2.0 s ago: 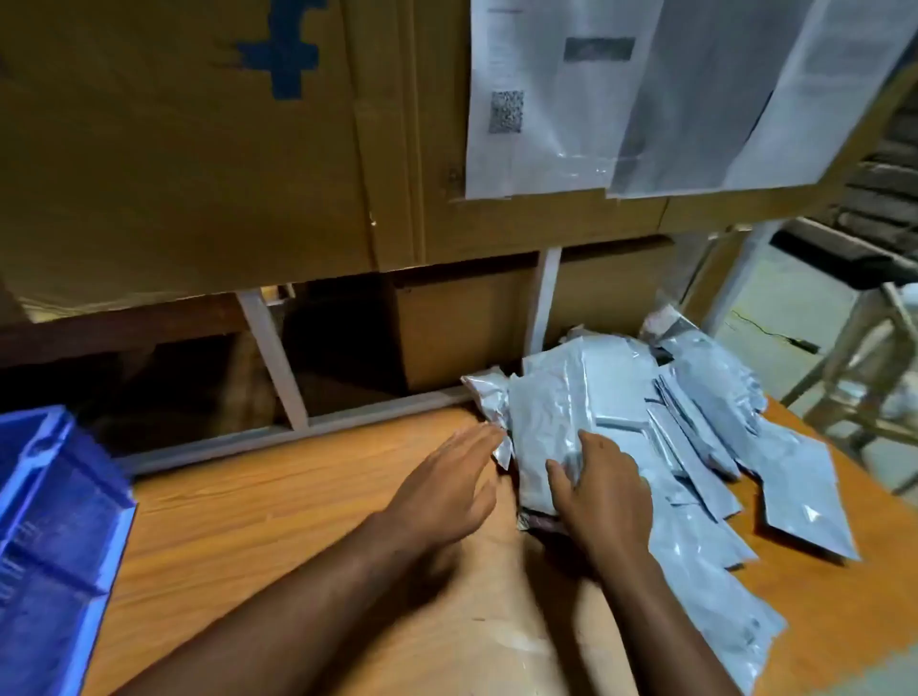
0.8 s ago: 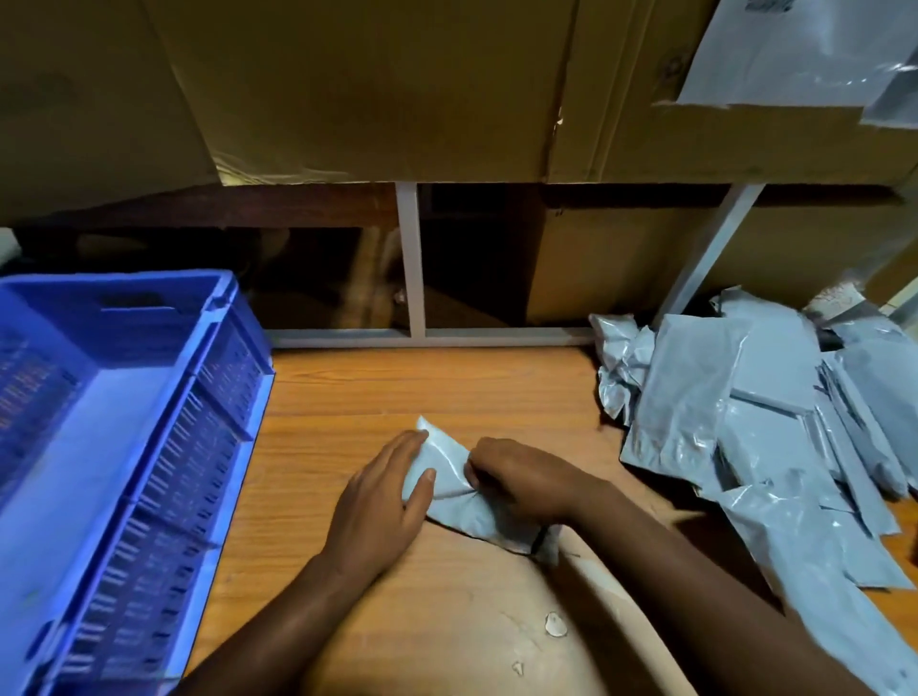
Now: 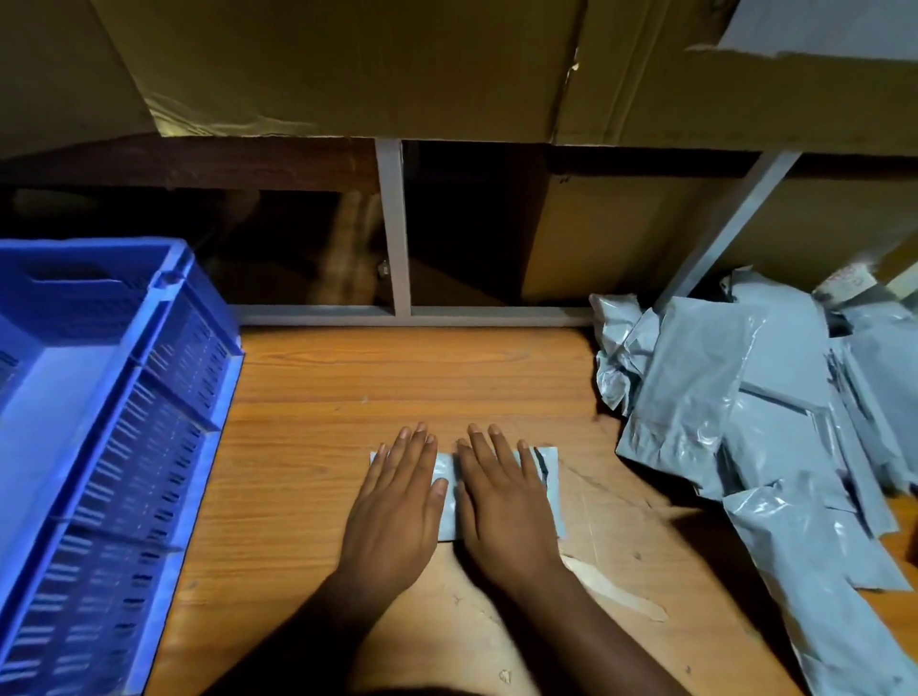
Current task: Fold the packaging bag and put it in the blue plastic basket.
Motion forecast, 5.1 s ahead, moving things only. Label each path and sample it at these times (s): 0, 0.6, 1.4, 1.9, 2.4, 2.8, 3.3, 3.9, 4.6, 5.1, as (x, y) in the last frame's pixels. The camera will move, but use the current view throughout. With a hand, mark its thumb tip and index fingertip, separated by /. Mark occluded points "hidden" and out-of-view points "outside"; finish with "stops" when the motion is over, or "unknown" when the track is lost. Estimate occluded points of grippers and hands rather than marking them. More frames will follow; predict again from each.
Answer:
grey plastic packaging bag: (462, 492) (460, 494) (465, 496) (466, 494) (461, 490) (460, 494) (461, 495) (463, 516) outside outside
left hand: (438, 479)/(428, 439) (428, 482)/(424, 446) (444, 485)/(438, 448) (446, 491)/(440, 447) (444, 499)/(448, 457) (443, 506)/(415, 450) (435, 504)/(396, 447) (412, 475)/(409, 466) outside outside
right hand: (464, 483)/(465, 444) (447, 486)/(451, 444) (492, 482)/(498, 445) (489, 483)/(500, 439) (462, 497)/(461, 456) (499, 489)/(504, 446) (505, 487)/(524, 441) (497, 527)/(486, 482) outside outside

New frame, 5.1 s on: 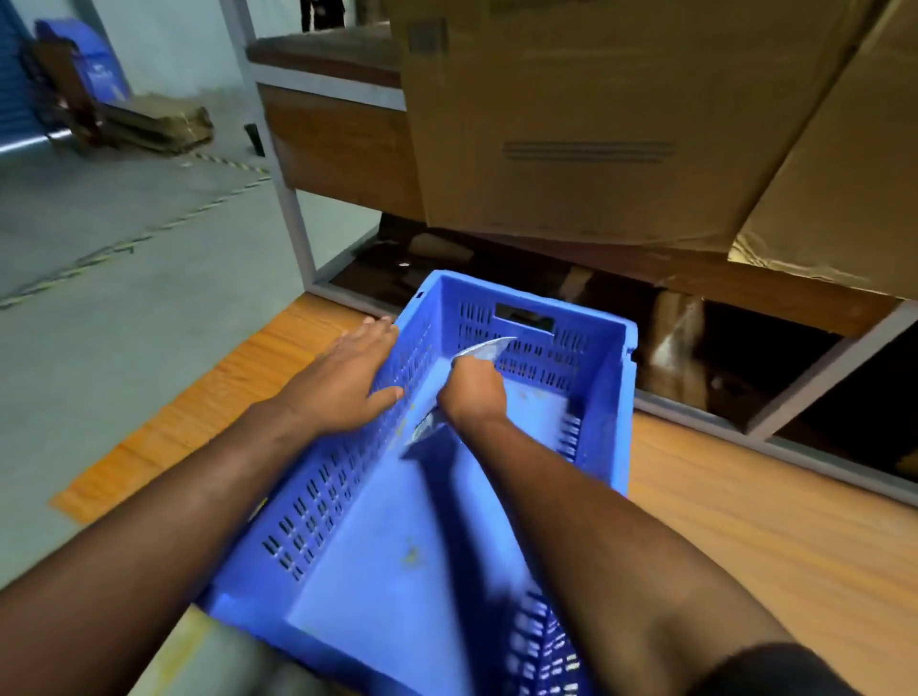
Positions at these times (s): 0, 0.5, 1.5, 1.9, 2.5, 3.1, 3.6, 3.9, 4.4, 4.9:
grey plastic packaging bag: (456, 385) (414, 382) (439, 391) (415, 394) (424, 388) stops
grey plastic packaging bag: outside outside outside outside outside outside outside outside outside (853, 695)
left hand: (399, 390)/(393, 325) (377, 374)/(387, 326) (373, 374)/(385, 328) (376, 368)/(386, 322) (538, 369)/(557, 335) outside outside outside (852, 669)/(810, 617) (818, 659)/(780, 605)
right hand: (453, 398)/(460, 382) (408, 371)/(430, 364) (449, 381)/(458, 369) (438, 371)/(451, 362) (617, 379)/(594, 368) outside outside outside (871, 666)/(843, 615) (842, 658)/(822, 608)

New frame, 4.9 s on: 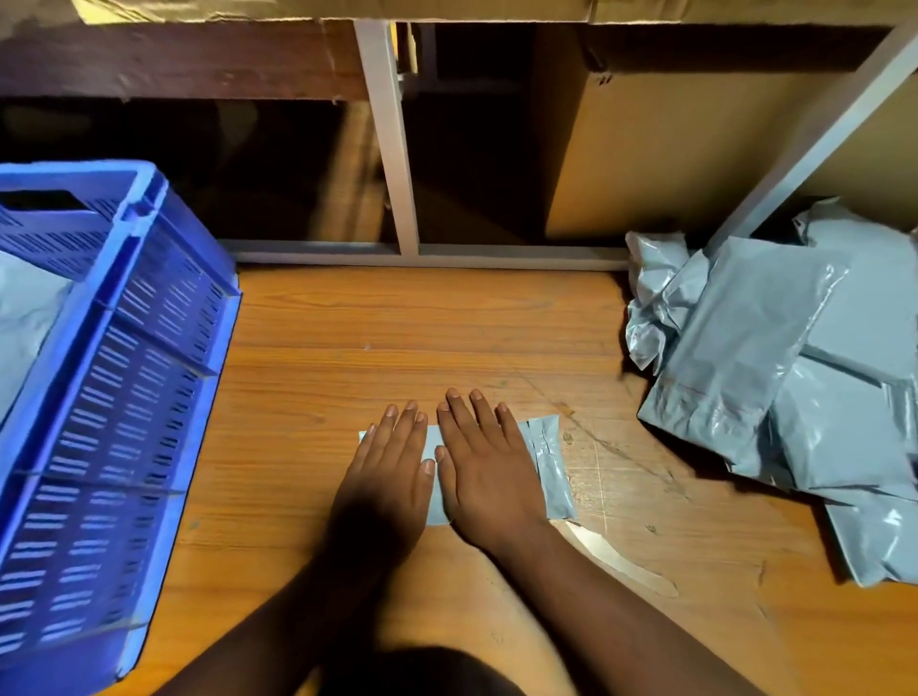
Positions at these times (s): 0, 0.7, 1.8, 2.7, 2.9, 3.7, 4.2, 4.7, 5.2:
grey plastic packaging bag: (466, 471) (471, 477) (463, 473) (464, 390) (465, 434) (464, 435) (463, 439) (464, 445) (410, 453)
left hand: (422, 458)/(415, 418) (454, 461)/(433, 409) (447, 460)/(444, 420) (404, 406)/(415, 387) (413, 485)/(424, 463) (432, 426)/(428, 387) (437, 440)/(408, 388) (436, 441)/(411, 388) (409, 450)/(398, 427)
right hand: (445, 448)/(448, 406) (500, 439)/(508, 395) (466, 449)/(467, 410) (536, 396)/(531, 383) (513, 486)/(505, 468) (449, 424)/(454, 381) (501, 426)/(523, 376) (511, 444)/(538, 374) (449, 434)/(444, 396)

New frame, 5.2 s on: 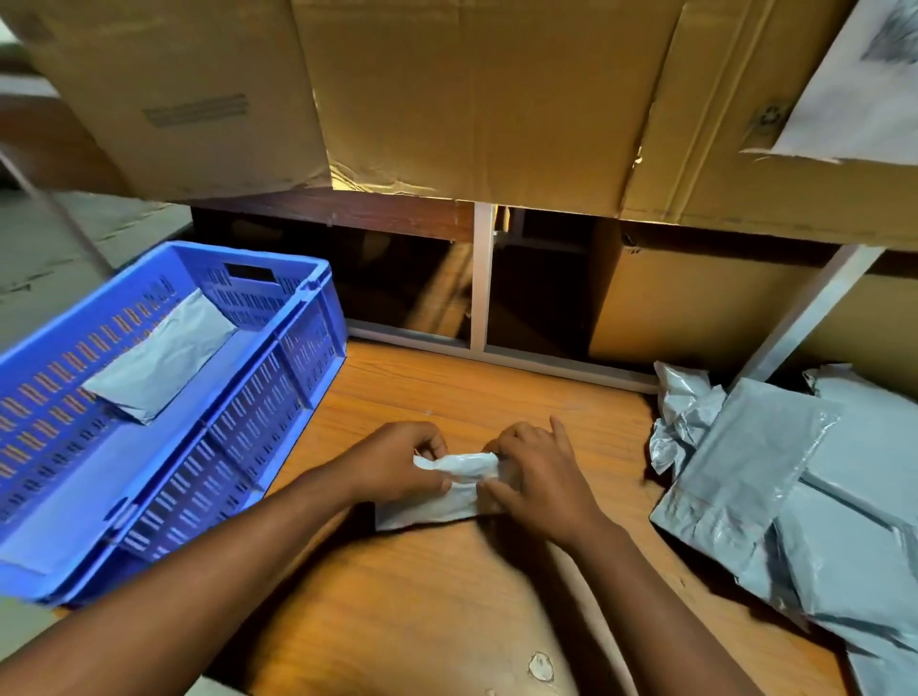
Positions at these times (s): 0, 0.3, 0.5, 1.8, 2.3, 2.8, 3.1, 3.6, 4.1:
grey plastic packaging bag: (448, 488) (379, 350) (278, 304) (180, 354) (194, 353) stops
grey plastic packaging bag: (746, 471) (746, 471) (746, 471) (746, 471) (746, 471) (746, 471) (746, 471) (736, 450) (631, 553)
left hand: (448, 484)/(443, 464) (356, 360)/(356, 342) (217, 303)/(232, 289) (57, 330)/(71, 293) (68, 321)/(85, 292) (368, 336)/(397, 328) (624, 472)/(649, 467) (774, 526)/(705, 470) (585, 552)/(617, 503)
right hand: (482, 477)/(483, 448) (415, 358)/(418, 337) (305, 295)/(304, 276) (149, 345)/(183, 331) (118, 310)/(129, 319) (402, 385)/(393, 380) (671, 539)/(664, 526) (806, 584)/(810, 569) (738, 546)/(731, 527)

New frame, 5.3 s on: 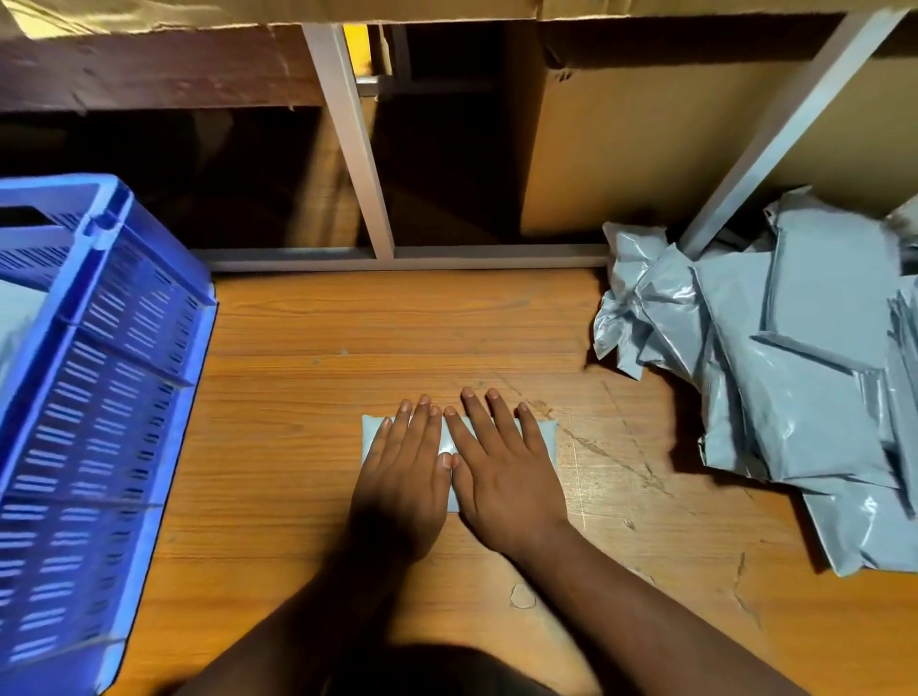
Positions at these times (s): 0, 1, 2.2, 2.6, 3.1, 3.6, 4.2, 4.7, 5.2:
grey plastic packaging bag: (456, 462) (455, 464) (449, 484) (454, 435) (461, 440) (459, 442) (461, 440) (454, 456) (377, 458)
left hand: (440, 455)/(430, 413) (440, 447)/(430, 403) (433, 463)/(409, 443) (400, 482)/(409, 465) (437, 421)/(427, 388) (436, 421)/(418, 383) (419, 442)/(377, 391) (432, 438)/(405, 393) (331, 448)/(325, 441)
right hand: (458, 458)/(457, 412) (454, 444)/(458, 406) (484, 449)/(491, 433) (493, 475)/(496, 460) (451, 423)/(454, 383) (450, 422)/(451, 382) (520, 428)/(539, 382) (496, 440)/(498, 390) (438, 428)/(433, 412)

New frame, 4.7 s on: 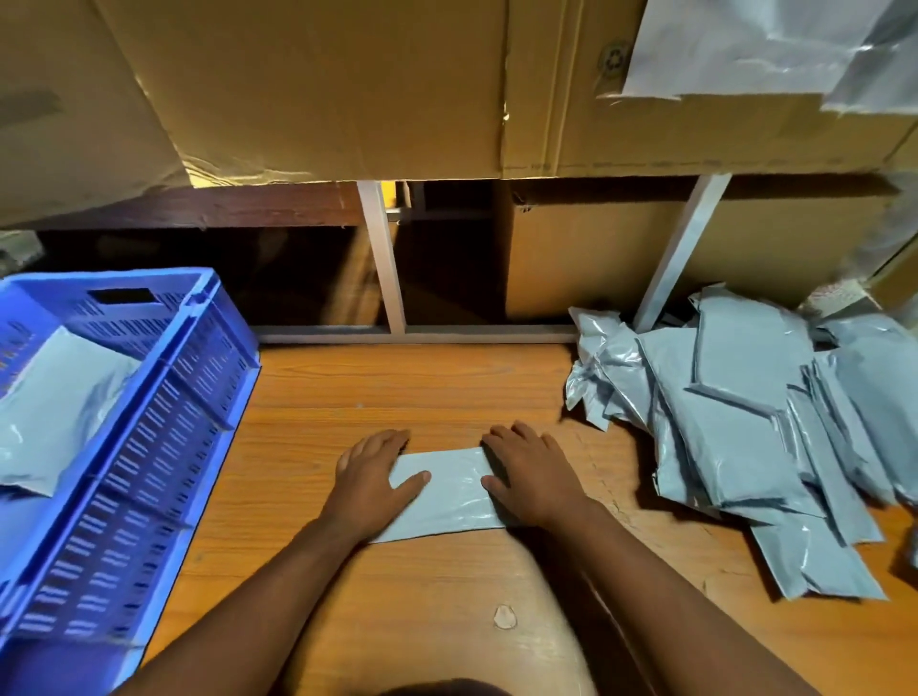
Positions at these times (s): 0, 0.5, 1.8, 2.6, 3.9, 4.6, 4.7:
grey plastic packaging bag: (448, 492) (381, 478) (16, 435) (54, 406) hidden hidden hidden
grey plastic packaging bag: (747, 353) (747, 353) (747, 353) (747, 353) (747, 353) (744, 344) (750, 331)
left hand: (428, 468)/(408, 437) (349, 460)/(344, 455) outside (9, 464)/(0, 404) (618, 476)/(632, 460) (656, 409)/(669, 389) (632, 408)/(644, 386)
right hand: (483, 475)/(485, 435) (433, 452)/(430, 439) (31, 421)/(59, 410) (44, 398)/(94, 379) (675, 509)/(690, 490) (707, 366)/(752, 358) (718, 360)/(760, 343)

